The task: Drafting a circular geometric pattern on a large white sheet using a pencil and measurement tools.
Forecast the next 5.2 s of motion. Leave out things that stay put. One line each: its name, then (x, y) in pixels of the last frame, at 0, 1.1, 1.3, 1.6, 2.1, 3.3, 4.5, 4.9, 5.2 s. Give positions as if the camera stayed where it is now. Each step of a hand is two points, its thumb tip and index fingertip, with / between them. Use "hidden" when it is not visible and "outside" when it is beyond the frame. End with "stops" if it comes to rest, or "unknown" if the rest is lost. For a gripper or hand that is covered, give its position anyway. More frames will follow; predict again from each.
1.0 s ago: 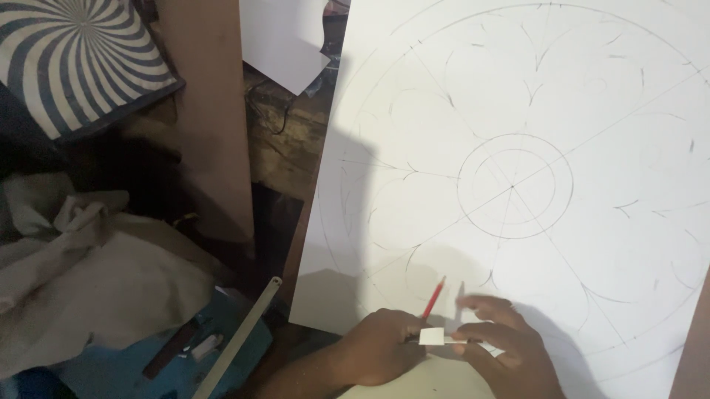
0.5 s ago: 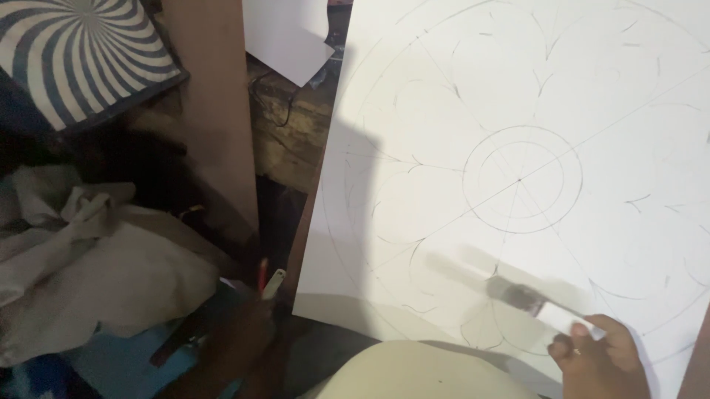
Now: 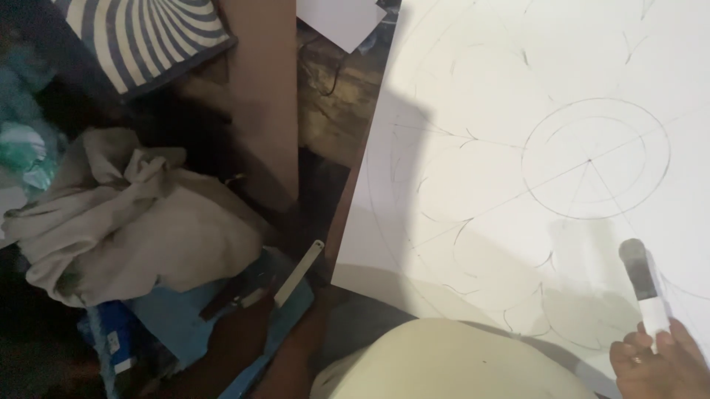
flat cutting blade with white wrapped grip: (647, 293) (592, 343) (572, 348) (532, 337) (573, 335) (631, 193) (622, 173) stops
large white sheet with circular pattern: (566, 161) (566, 161) (566, 161) (566, 161) (566, 161) (622, 170) stops
left hand: (245, 392)/(245, 375) (485, 350)/(484, 333) (510, 362)/(509, 340) (498, 347)/(487, 341) (510, 350)/(506, 341) (448, 263)/(461, 191) (449, 265)/(461, 191) (453, 265)/(469, 187) (453, 265)/(468, 187)
right hand: (670, 332)/(661, 309) (558, 345)/(551, 338) (539, 350)/(532, 346) (535, 334)/(522, 327) (537, 329)/(522, 321) (589, 176)/(585, 176) (585, 165)/(581, 168) (582, 168)/(576, 172) (579, 168)/(575, 172)

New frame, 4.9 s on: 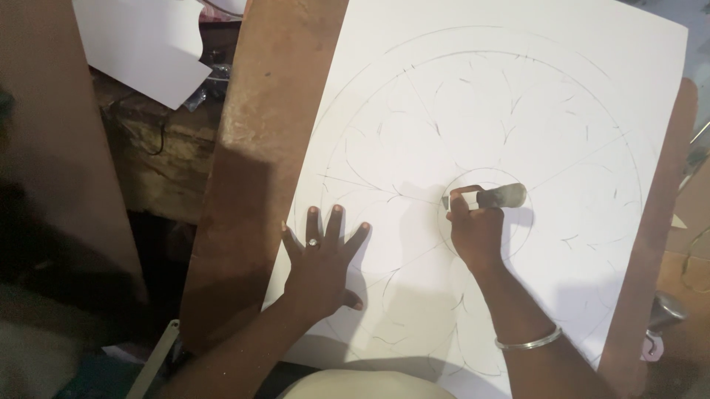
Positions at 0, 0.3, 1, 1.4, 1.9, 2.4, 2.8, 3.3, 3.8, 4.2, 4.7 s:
flat cutting blade with white wrapped grip: (484, 199) (483, 200) (479, 204) (484, 215) (478, 161) (471, 155) (464, 156) (460, 152) (466, 153) (471, 159) (472, 168)
large white sheet with circular pattern: (484, 195) (484, 195) (484, 195) (483, 196) (482, 182) stops
left hand: (362, 307)/(365, 225) (362, 307)/(364, 224) (362, 303)/(364, 222) (356, 296)/(364, 216) (386, 248)/(386, 175) (406, 251)/(415, 175) (404, 254)/(415, 175) stops
right hand: (456, 196)/(452, 200) (453, 197)/(451, 200) (449, 205)/(447, 207) (454, 211)/(452, 211) (445, 168)/(445, 169) (441, 165)/(442, 168) (437, 167)/(439, 169) (434, 166)/(442, 173) (438, 169)/(450, 184) (440, 172)/(457, 184) (441, 175)/(452, 201)

